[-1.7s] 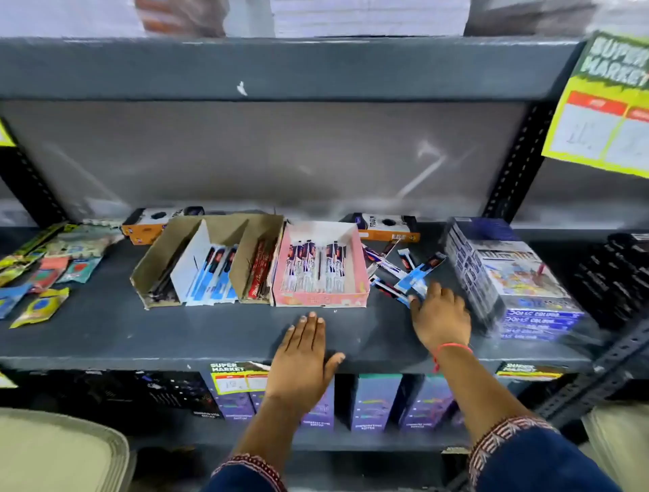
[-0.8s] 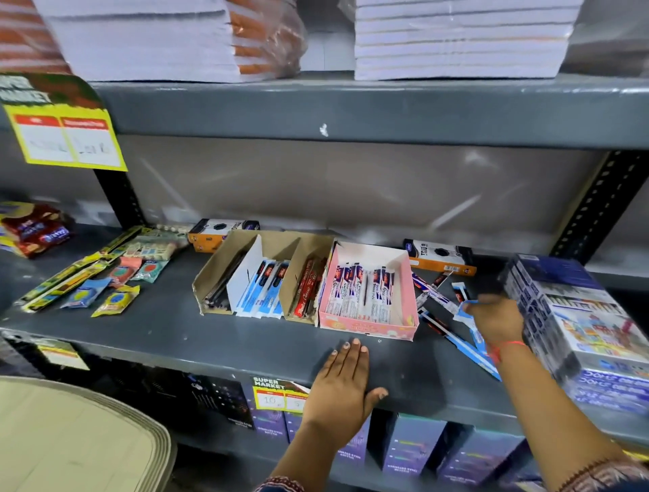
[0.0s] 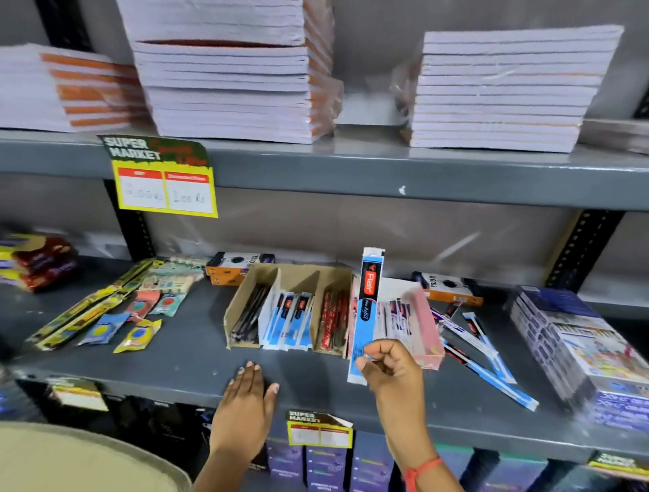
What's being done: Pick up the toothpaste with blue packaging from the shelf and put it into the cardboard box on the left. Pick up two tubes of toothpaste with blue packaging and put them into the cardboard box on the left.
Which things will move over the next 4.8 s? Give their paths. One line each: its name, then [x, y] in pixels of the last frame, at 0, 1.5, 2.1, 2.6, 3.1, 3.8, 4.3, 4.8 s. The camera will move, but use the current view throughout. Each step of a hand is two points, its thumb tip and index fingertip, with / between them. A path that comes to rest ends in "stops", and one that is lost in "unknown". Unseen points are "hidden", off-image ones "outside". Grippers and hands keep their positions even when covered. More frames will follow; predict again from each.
blue toothpaste pack: [366, 315] [299, 306] [305, 309] [304, 320] stops
blue toothpaste pack: [488, 375] [488, 375] [488, 375] [488, 375] [474, 364] [488, 340] [417, 330] [340, 330]
left hand: [281, 379]/[258, 360] [259, 378]/[250, 377] [260, 378]/[249, 379] [273, 366]/[243, 346] [356, 383]/[318, 357] [365, 383]/[329, 355] [365, 384]/[328, 355] [335, 384]/[302, 355]
right hand: [357, 359]/[361, 356] [294, 329]/[290, 323] [298, 327]/[300, 323] [391, 331]/[389, 322] [493, 386]/[499, 377] [482, 351]/[491, 351] [414, 348]/[417, 352] [341, 346]/[340, 338]

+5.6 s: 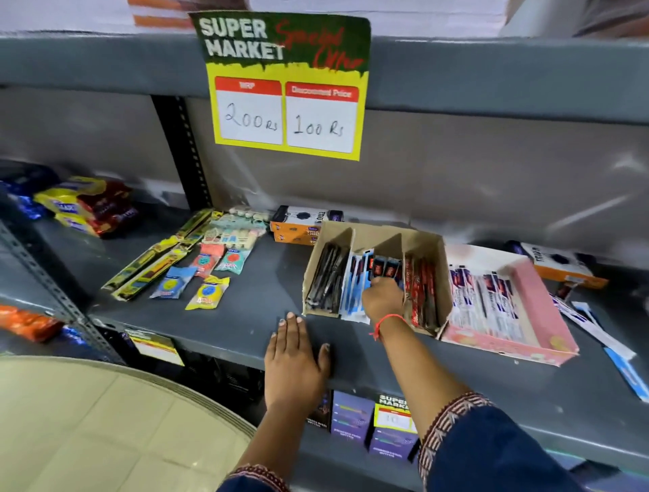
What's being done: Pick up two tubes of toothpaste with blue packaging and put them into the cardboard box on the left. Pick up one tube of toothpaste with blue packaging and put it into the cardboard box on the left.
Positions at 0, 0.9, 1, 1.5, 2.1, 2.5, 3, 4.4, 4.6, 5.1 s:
blue toothpaste pack: [377, 276] [386, 292] [386, 292] [386, 292] [386, 292] [386, 292] [386, 292] hidden hidden hidden
blue toothpaste pack: [615, 352] [615, 352] [615, 352] [614, 338] outside [593, 306] [494, 324] [407, 316] [386, 302] [376, 279]
left hand: [325, 344]/[298, 313] [367, 348]/[328, 321] [401, 357]/[358, 327] [467, 365]/[422, 327] [470, 367]/[423, 327] [470, 368]/[423, 329] [468, 375]/[426, 329] [328, 332]/[285, 309] stops
right hand: [373, 294]/[363, 297] [465, 280]/[463, 272] [527, 289]/[529, 282] [638, 373]/outside outside [574, 344]/[599, 350] [488, 371]/[504, 376] [402, 352]/[410, 350] [384, 330]/[389, 327] [377, 300]/[370, 290]

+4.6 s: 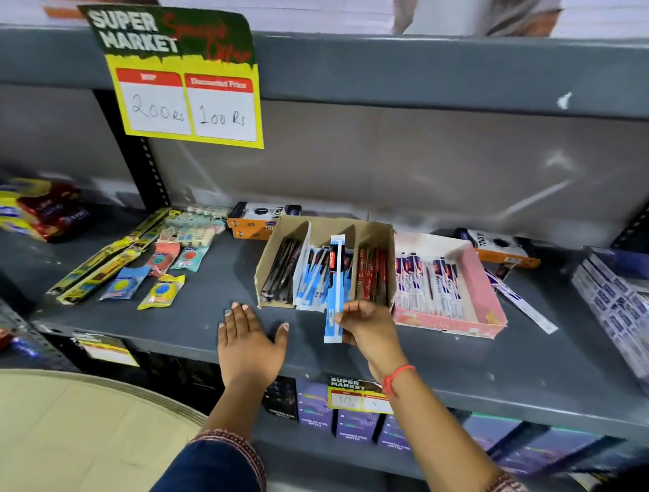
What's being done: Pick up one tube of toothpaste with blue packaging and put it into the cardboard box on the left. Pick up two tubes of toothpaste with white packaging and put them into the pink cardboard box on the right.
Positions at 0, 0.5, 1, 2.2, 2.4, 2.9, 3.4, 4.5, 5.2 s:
blue toothpaste pack: [335, 289] [329, 269] [333, 277] stops
white toothpaste pack: [521, 302] [521, 302] [521, 302] [504, 289] [515, 292] [519, 293] [484, 305] [463, 283] [461, 292]
left hand: [281, 320]/[239, 299] [278, 321]/[240, 299] [279, 325]/[244, 301] [384, 333]/[344, 305] [386, 333]/[345, 306] [384, 335]/[344, 308] [384, 335]/[344, 308] [391, 338]/[343, 309] [387, 335]/[342, 307]
right hand: [332, 316]/[336, 312] [330, 288]/[325, 280] [320, 278]/[315, 260] [530, 313]/[533, 308] [523, 317]/[531, 319] [528, 321]/[520, 320] [492, 330]/[500, 325] [489, 295]/[479, 293] [490, 287]/[502, 297]

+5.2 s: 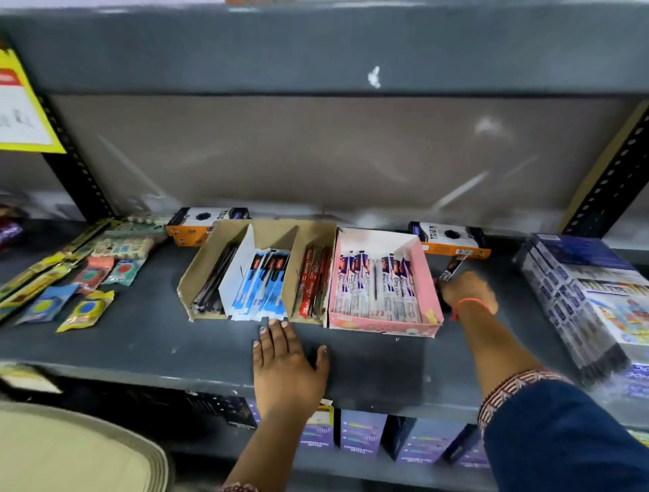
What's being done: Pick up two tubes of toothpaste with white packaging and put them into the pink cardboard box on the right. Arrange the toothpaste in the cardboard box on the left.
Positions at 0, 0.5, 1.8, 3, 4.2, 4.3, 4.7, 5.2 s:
blue toothpaste pack: [272, 284] [272, 284] [272, 284] [272, 284] [272, 284] [272, 284] [272, 284] [261, 276]
white toothpaste pack: [449, 272] [485, 257] [408, 280] [388, 274] [386, 283] stops
left hand: [321, 340]/[278, 312] [320, 342]/[280, 314] [319, 340]/[277, 313] [319, 344]/[279, 313] [282, 343]/[246, 316] [259, 342]/[222, 317] [202, 331]/[165, 311] [200, 328]/[161, 308]
right hand: [436, 280]/[452, 289] [479, 269]/[489, 272] [409, 295]/[414, 286] [382, 296]/[381, 295] [323, 267]/[319, 254] [299, 275]/[294, 258] [262, 319]/[260, 300] [260, 308]/[265, 299]

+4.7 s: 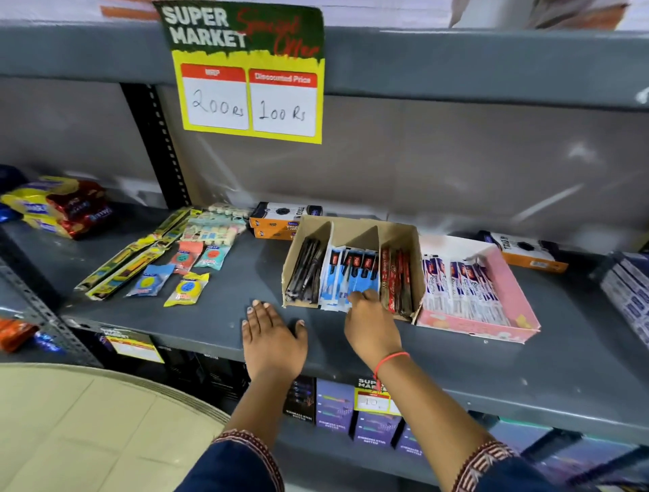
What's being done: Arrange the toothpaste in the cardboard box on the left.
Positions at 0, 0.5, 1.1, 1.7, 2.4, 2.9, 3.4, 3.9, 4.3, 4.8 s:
right hand: [359, 312]/[352, 295] [351, 302]/[350, 294] [359, 302]/[361, 291] [338, 314]/[349, 316] [347, 315]/[357, 307] [356, 311]/[357, 289] [365, 306]/[355, 289] [360, 302]/[352, 287] [321, 301]/[349, 281] [349, 305]/[354, 293]

